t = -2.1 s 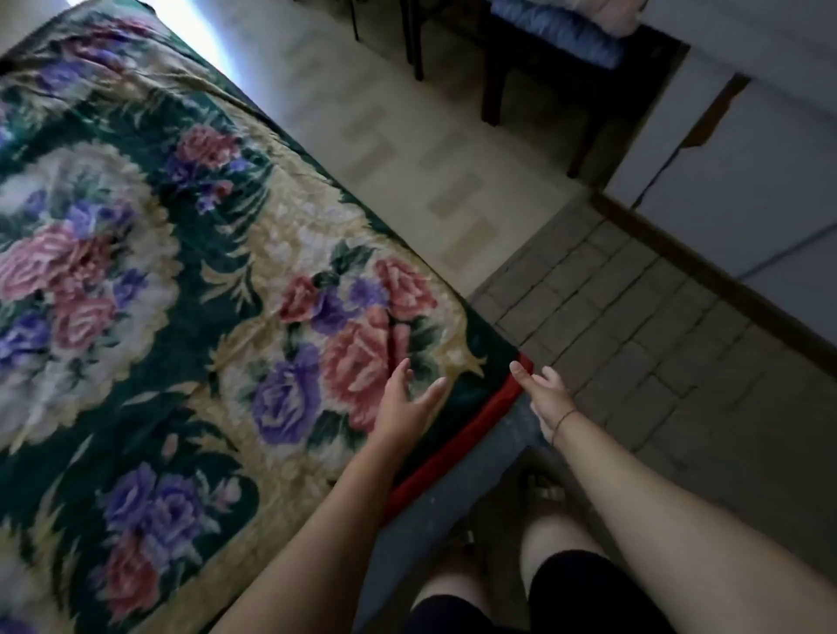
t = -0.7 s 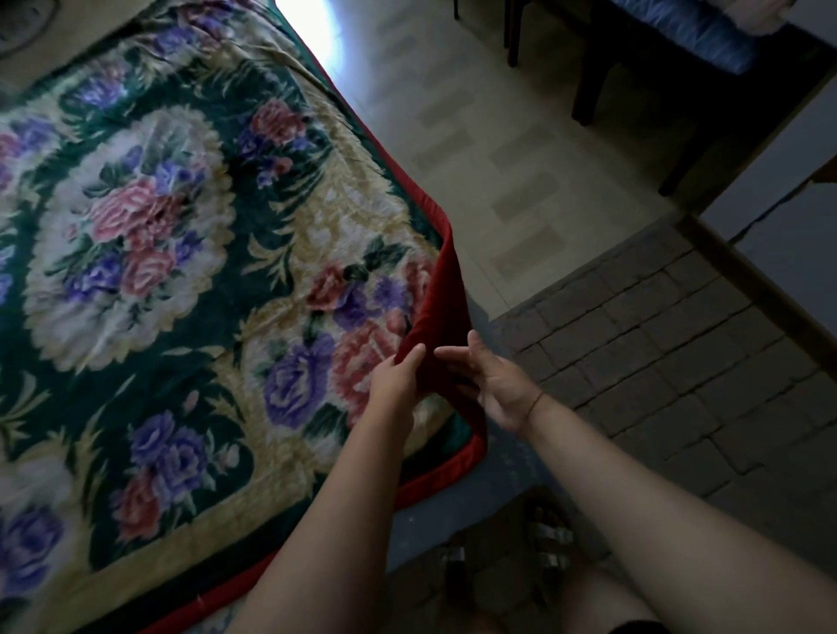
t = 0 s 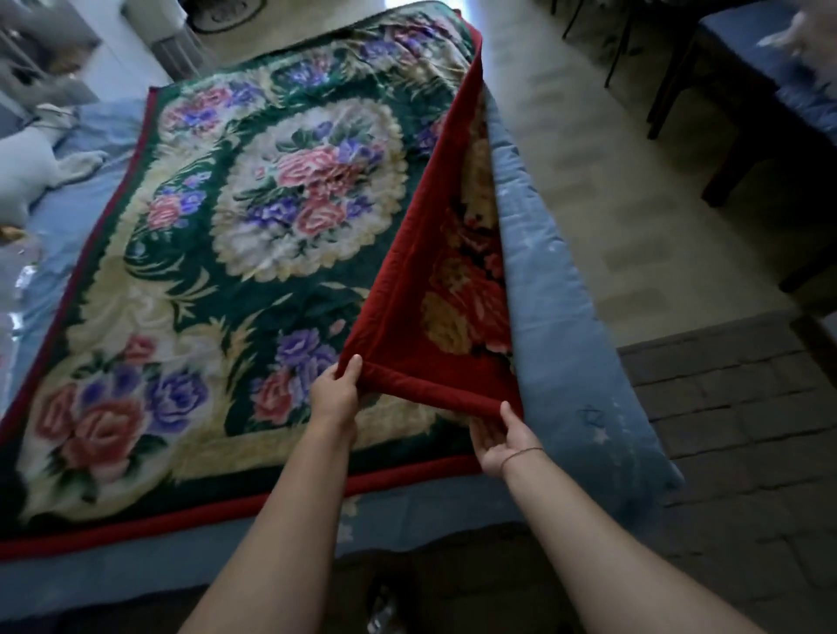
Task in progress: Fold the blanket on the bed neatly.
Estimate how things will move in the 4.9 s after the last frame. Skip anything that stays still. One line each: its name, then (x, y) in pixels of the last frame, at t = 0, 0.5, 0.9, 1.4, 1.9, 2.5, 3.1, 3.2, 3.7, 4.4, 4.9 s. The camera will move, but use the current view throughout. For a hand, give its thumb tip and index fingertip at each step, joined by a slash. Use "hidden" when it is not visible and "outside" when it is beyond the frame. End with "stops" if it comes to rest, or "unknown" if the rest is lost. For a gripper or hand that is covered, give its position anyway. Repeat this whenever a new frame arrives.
red and green floral blanket: (294, 242) (199, 304) (186, 326) (185, 346) (263, 196) stops
left hand: (359, 357)/(365, 359) (100, 456)/(110, 453) (140, 501)/(144, 504) (160, 505)/(160, 519) (207, 475)/(207, 486) (508, 426)/(488, 412) (771, 221)/(733, 221) (786, 176)/(748, 180) (785, 17)/(754, 26) outside outside
right hand: (496, 395)/(485, 406) (335, 458)/(328, 465) (340, 471)/(335, 476) (379, 471)/(379, 483) (341, 481)/(336, 494) (634, 460)/(650, 449) outside outside outside outside outside

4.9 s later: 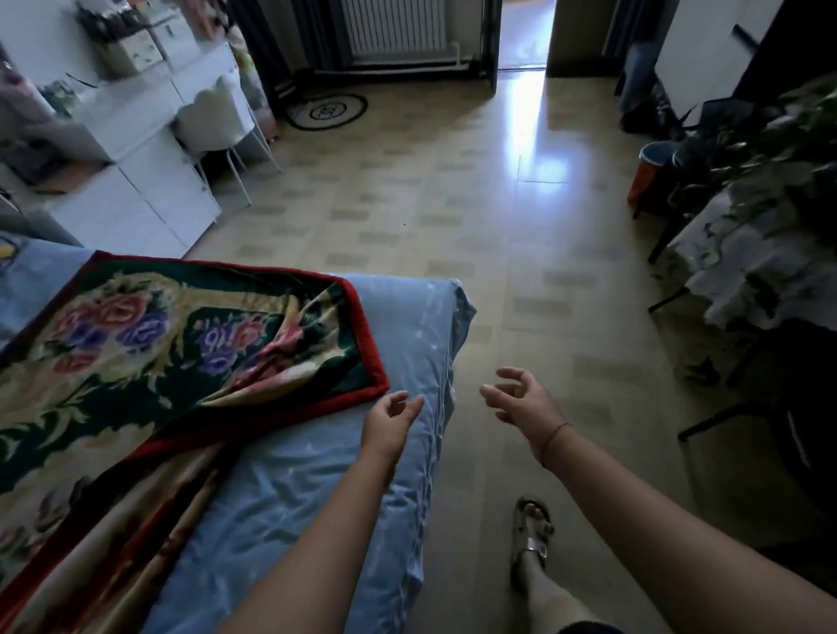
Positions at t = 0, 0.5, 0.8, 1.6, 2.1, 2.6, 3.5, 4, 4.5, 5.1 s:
red and green floral blanket: (124, 418) (124, 418) (124, 418) (124, 418) (124, 418) (129, 445) (97, 410) (85, 406) (103, 427) (142, 424)
left hand: (421, 399)/(410, 395) (419, 243)/(409, 251) (402, 196)/(395, 208) (340, 243)/(342, 261) (352, 325)/(375, 328) (341, 344)/(342, 351) (234, 228)/(239, 216) (234, 214)/(271, 247) (279, 255)/(279, 262) (310, 273)/(311, 276)
right hand: (480, 386)/(493, 373) (438, 213)/(443, 209) (411, 168)/(413, 167) (333, 188)/(324, 191) (324, 262)/(316, 270) (310, 287)/(306, 299) (201, 220)/(206, 228) (148, 205)/(151, 213) (192, 245)/(197, 252) (193, 261)/(194, 264)

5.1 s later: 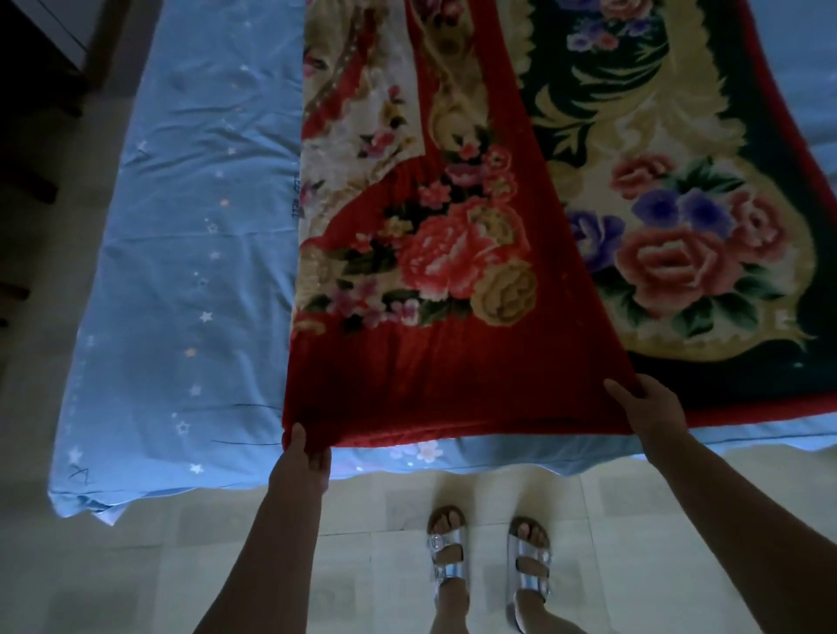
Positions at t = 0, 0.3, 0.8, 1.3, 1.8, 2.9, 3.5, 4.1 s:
red and green floral blanket: (504, 183) (519, 194) (511, 153) (511, 153) (669, 142) (569, 84) (424, 189) (441, 203)
left hand: (310, 420)/(317, 421) (320, 435)/(324, 440) (491, 382)/(503, 406) (811, 314)/(794, 342) outside (508, 259)/(492, 261) (321, 412)/(316, 432) (335, 403)/(349, 439)
right hand: (606, 382)/(612, 389) (612, 401)/(624, 414) (727, 393)/(740, 410) outside outside (678, 336)/(665, 338) (552, 401)/(548, 401) (601, 391)/(625, 412)

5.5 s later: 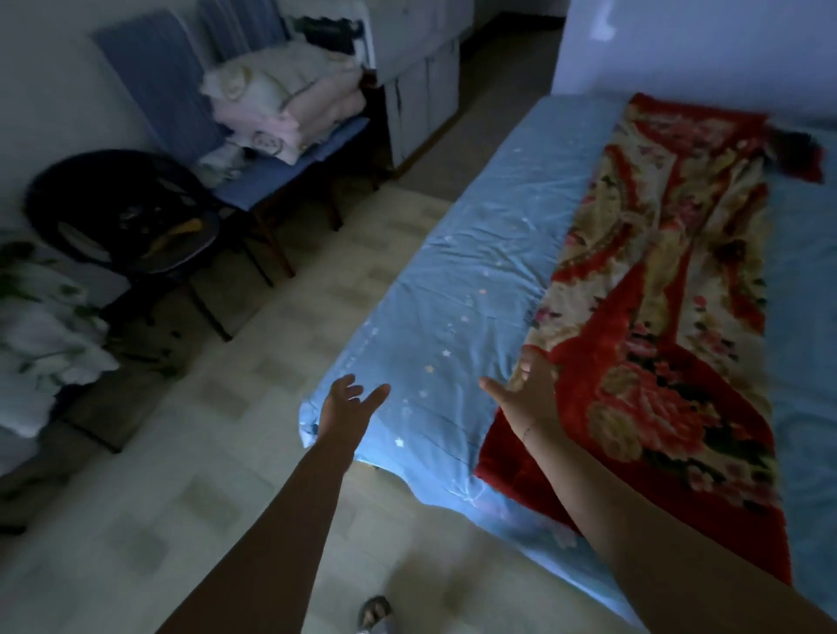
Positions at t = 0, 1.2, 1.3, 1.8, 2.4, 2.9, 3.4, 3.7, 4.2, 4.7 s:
left hand: (389, 386)/(358, 375) (186, 163)/(177, 165) (204, 148)/(195, 150) (303, 76)/(299, 77) (393, 24)/(390, 27) outside outside outside outside outside
right hand: (475, 376)/(519, 358) (244, 170)/(272, 163) (255, 153)/(281, 148) (338, 80)/(359, 80) (419, 31)/(432, 32) (458, 10)/(471, 10) outside/(530, 2) outside outside outside/(714, 8)

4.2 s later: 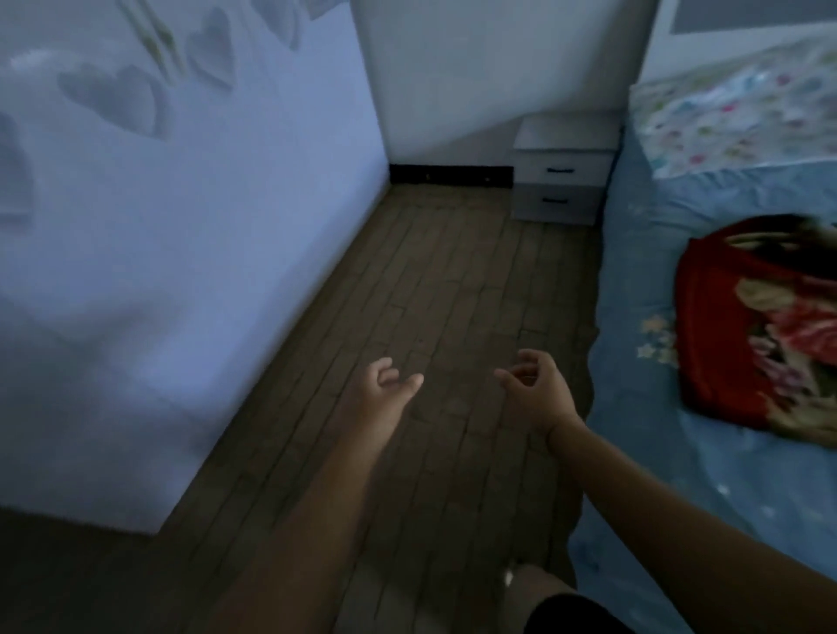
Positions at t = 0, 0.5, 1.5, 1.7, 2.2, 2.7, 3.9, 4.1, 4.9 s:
red and green floral blanket: (765, 327) (765, 327) (765, 327) (765, 327) (765, 327) outside outside outside outside
left hand: (419, 377)/(394, 360) (520, 229)/(507, 222) (734, 157)/(727, 160) (758, 165)/(749, 169) (805, 203)/(783, 213) (817, 195)/(828, 193) (720, 268)/(706, 282) (711, 262)/(693, 274) (718, 258)/(703, 258)
right hand: (497, 368)/(519, 349) (587, 234)/(610, 237) (789, 204)/(803, 224) (793, 210)/(809, 230) (793, 235)/(805, 258) (826, 202)/(834, 229) (740, 358)/(734, 380) (738, 366)/(733, 387) (749, 384)/(726, 405)

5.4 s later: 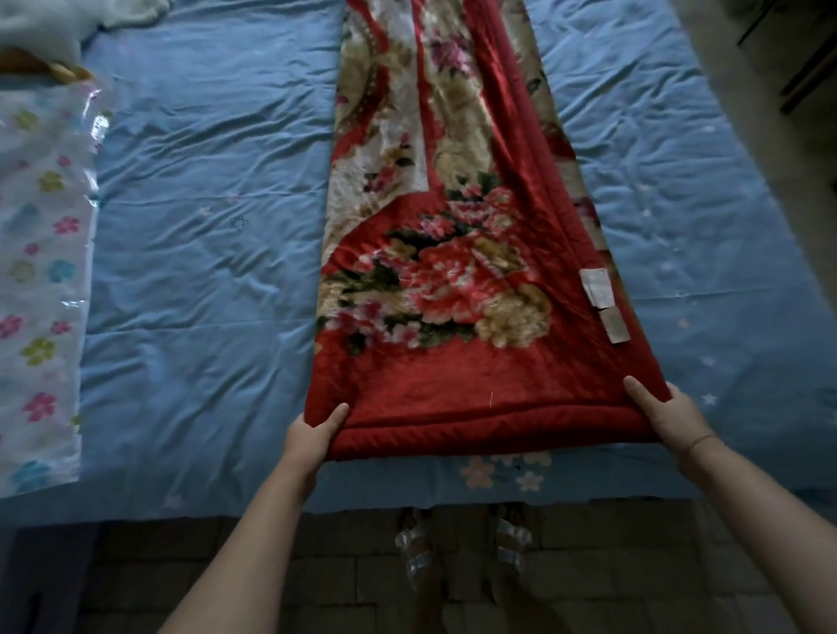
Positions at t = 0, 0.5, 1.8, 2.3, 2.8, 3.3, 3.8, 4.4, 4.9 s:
red and green floral blanket: (458, 203) (463, 214) (506, 529) (459, 319) (455, 250) (448, 222) (449, 239) (450, 250) (452, 249)
left hand: (348, 403)/(336, 399) (339, 493)/(326, 486) outside (211, 567)/(216, 571) (280, 349)/(268, 328) (307, 261)/(278, 266) (338, 396)/(327, 401) (321, 417)/(318, 434) (316, 455)/(314, 459)
right hand: (617, 368)/(624, 378) (696, 464)/(686, 464) outside outside (686, 318)/(693, 304) (590, 237)/(610, 235) (572, 365)/(584, 368) (615, 386)/(624, 415) (631, 425)/(639, 435)

